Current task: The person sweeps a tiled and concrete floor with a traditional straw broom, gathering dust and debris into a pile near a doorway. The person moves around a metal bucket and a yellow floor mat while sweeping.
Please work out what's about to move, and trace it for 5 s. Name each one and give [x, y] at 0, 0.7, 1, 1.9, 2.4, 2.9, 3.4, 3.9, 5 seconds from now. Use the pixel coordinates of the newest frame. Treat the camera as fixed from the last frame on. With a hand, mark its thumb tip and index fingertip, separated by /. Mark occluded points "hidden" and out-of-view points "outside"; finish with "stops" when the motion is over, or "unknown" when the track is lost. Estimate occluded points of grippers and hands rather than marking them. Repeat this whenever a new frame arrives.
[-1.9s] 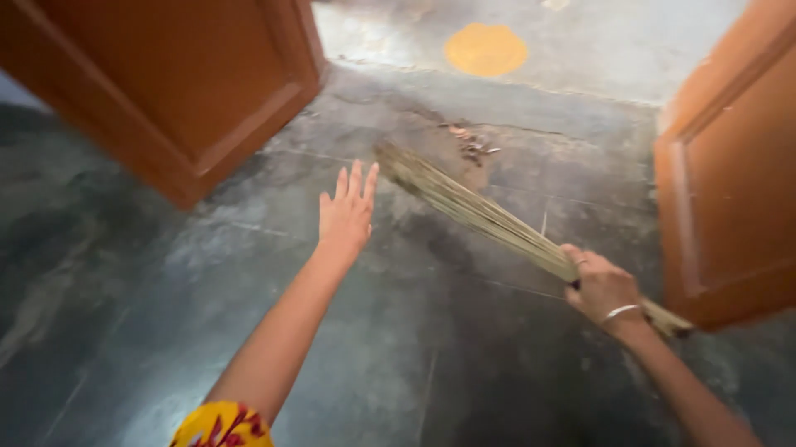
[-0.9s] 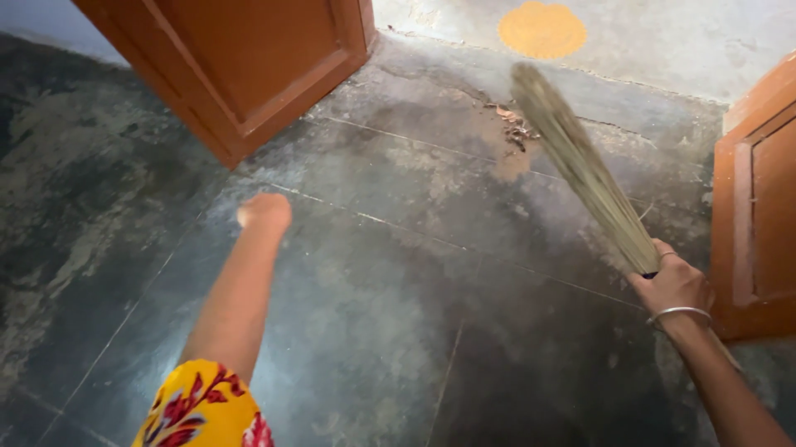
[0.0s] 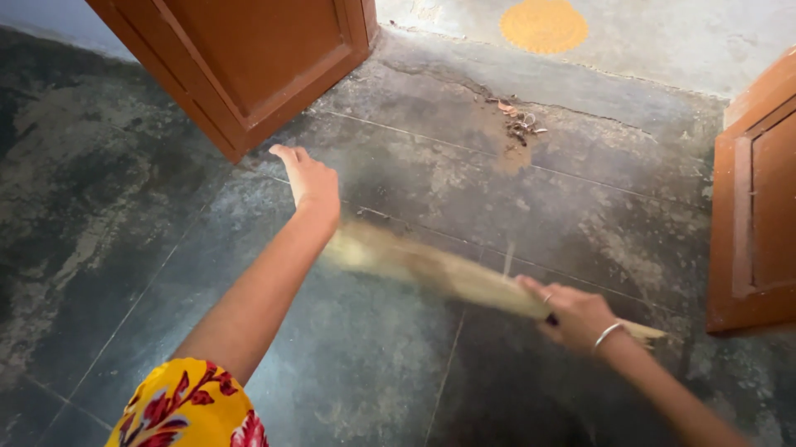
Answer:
straw broom with purple cloth wrap: [473, 281] [489, 250] [490, 262] [418, 258] [354, 271] [438, 236] [484, 252] [562, 191] [624, 197]
left hand: [312, 201]/[310, 177] [352, 213]/[358, 195] [357, 224]/[362, 209] [324, 262]/[325, 243] [226, 324]/[224, 303] [293, 281]/[293, 267] [357, 275]/[368, 254] [499, 264]/[481, 242] [439, 213]/[450, 190]
right hand: [544, 324]/[523, 273] [536, 293]/[535, 240] [531, 299]/[530, 249] [466, 310]/[463, 262] [424, 311]/[400, 277] [493, 288]/[478, 252] [532, 310]/[527, 268] [558, 269]/[565, 257] [604, 228]/[613, 232]

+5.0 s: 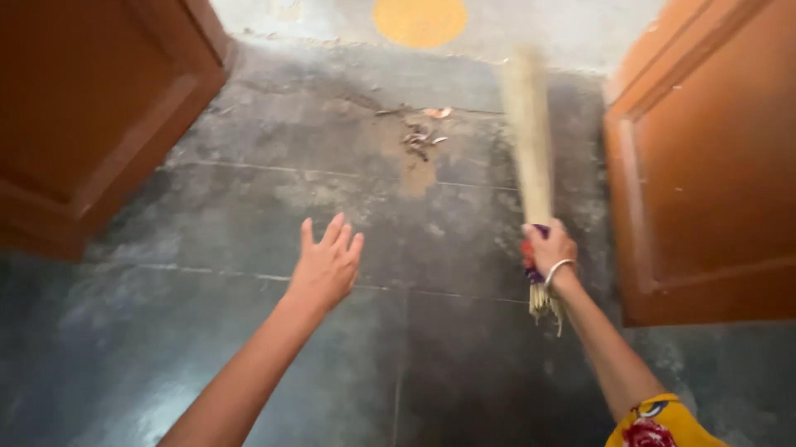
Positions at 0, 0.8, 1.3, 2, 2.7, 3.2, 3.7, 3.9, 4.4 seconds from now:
straw broom with purple cloth wrap: [535, 192] outside hidden hidden hidden [522, 77] [555, 157] [578, 65] [532, 150]
small pile of dust and debris: [420, 138] [420, 138] [420, 138] [420, 138] [420, 138] [420, 138] [420, 138] [417, 117] [423, 100]
right hand: [522, 229]/[531, 229] outside unknown

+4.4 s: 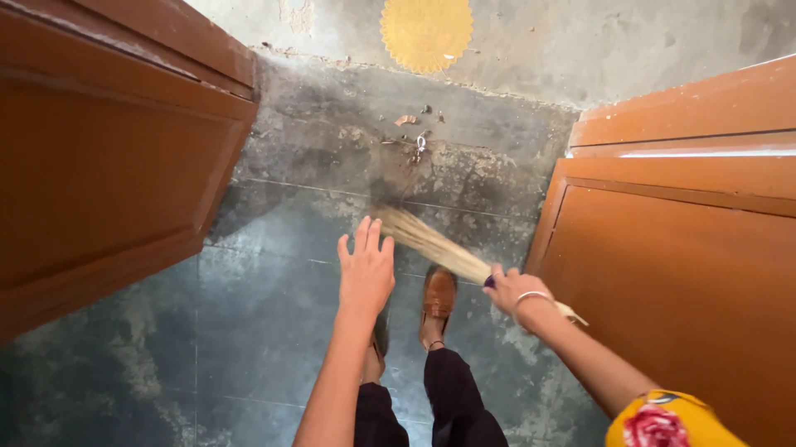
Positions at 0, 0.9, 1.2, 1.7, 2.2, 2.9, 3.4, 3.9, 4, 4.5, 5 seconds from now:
straw broom with purple cloth wrap: [466, 264] [436, 257] [508, 148] [425, 250] [488, 116] [460, 150] [373, 209] [351, 167] [328, 200] [336, 139] [357, 56]
left hand: [382, 260]/[386, 244] [360, 244]/[367, 223] [357, 249]/[364, 234] [361, 235]/[366, 216] [348, 247]/[351, 230] [344, 249]/[349, 232] [304, 223]/[308, 206] [255, 195]/[259, 176] [252, 187]/[257, 169] [236, 175]/[243, 159] [235, 147]/[238, 139]
right hand: [486, 287]/[500, 270] [451, 278]/[471, 262] [515, 182]/[539, 179] [456, 276]/[459, 252] [508, 183]/[536, 153] [479, 206]/[498, 164] [417, 234]/[407, 206] [372, 218]/[398, 190] [355, 237]/[371, 208] [354, 196]/[380, 171] [358, 112]/[390, 100]

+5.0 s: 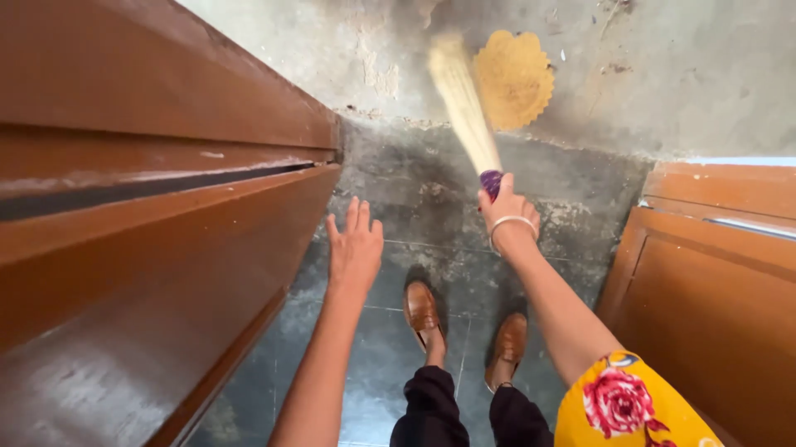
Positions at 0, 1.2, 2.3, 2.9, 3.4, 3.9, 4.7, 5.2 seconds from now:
straw broom with purple cloth wrap: [476, 139] [513, 199] [608, 243] [619, 204] [561, 204] [563, 221] [659, 203] [537, 230]
left hand: [371, 239]/[372, 230] [404, 253]/[409, 243] [561, 226]/[565, 218] [559, 195]/[565, 185] [541, 204]/[546, 196] [510, 204]/[513, 197] [502, 218]/[504, 213] [499, 218]/[503, 208]
right hand: [479, 194]/[507, 179] [534, 252]/[555, 229] [592, 215]/[594, 229] [587, 248]/[600, 228] [533, 256]/[561, 229] [602, 264]/[598, 240] [678, 256]/[693, 226] [573, 272]/[570, 238]

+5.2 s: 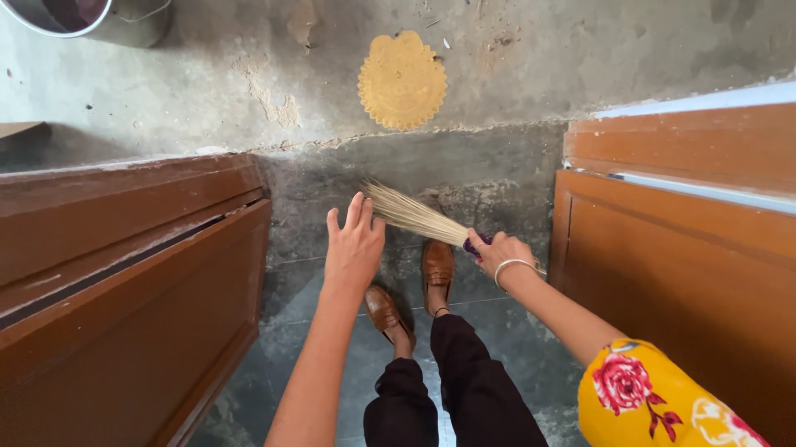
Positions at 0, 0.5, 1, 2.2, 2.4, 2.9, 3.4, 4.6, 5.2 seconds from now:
straw broom with purple cloth wrap: [438, 227] [446, 150] [477, 71] [337, 136] [353, 98] [308, 75] outside [395, 22] outside
left hand: [368, 238]/[371, 228] [345, 246]/[345, 232] [293, 187]/[290, 173] [237, 166]/[236, 153] [225, 165]/[222, 155] [199, 152]/[195, 138] [209, 163]/[207, 149] [237, 110]/[233, 97] [269, 93]/[267, 79]
right hand: [477, 260]/[471, 227] [481, 204]/[494, 168] [479, 127]/[509, 99] [376, 158]/[379, 123] [386, 115]/[402, 88] [345, 112]/[365, 82] [341, 40]/[373, 20] [421, 56]/[445, 33] [425, 54]/[461, 51]

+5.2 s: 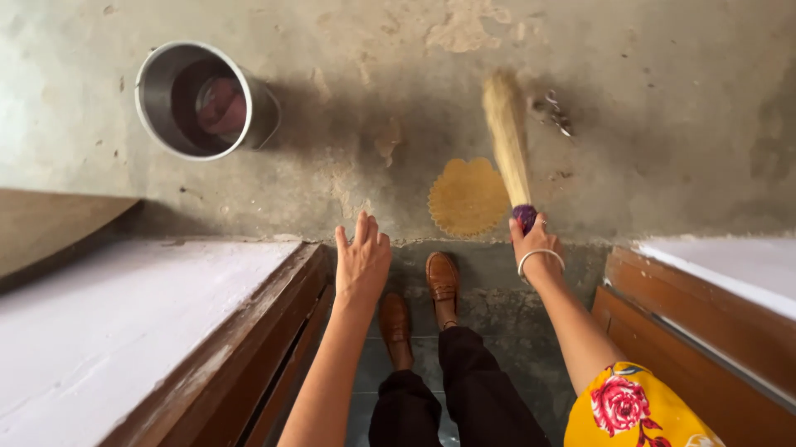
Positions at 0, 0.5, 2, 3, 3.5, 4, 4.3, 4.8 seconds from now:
straw broom with purple cloth wrap: [514, 171] [516, 274] [438, 185] [436, 184] [568, 266] [498, 212] [564, 244] [516, 200]
left hand: [378, 252]/[377, 237] [398, 243]/[398, 229] [333, 236]/[341, 223] [423, 230]/[437, 219] [488, 215]/[494, 197] [482, 223]/[489, 203] [497, 218]/[505, 198] [501, 208]/[512, 187]
right hand: [508, 219]/[537, 216] [494, 298]/[491, 308] [425, 239]/[452, 214] [439, 241]/[458, 219] [528, 292]/[547, 292] [482, 266]/[499, 248] [526, 276]/[542, 273] [496, 249]/[514, 237]

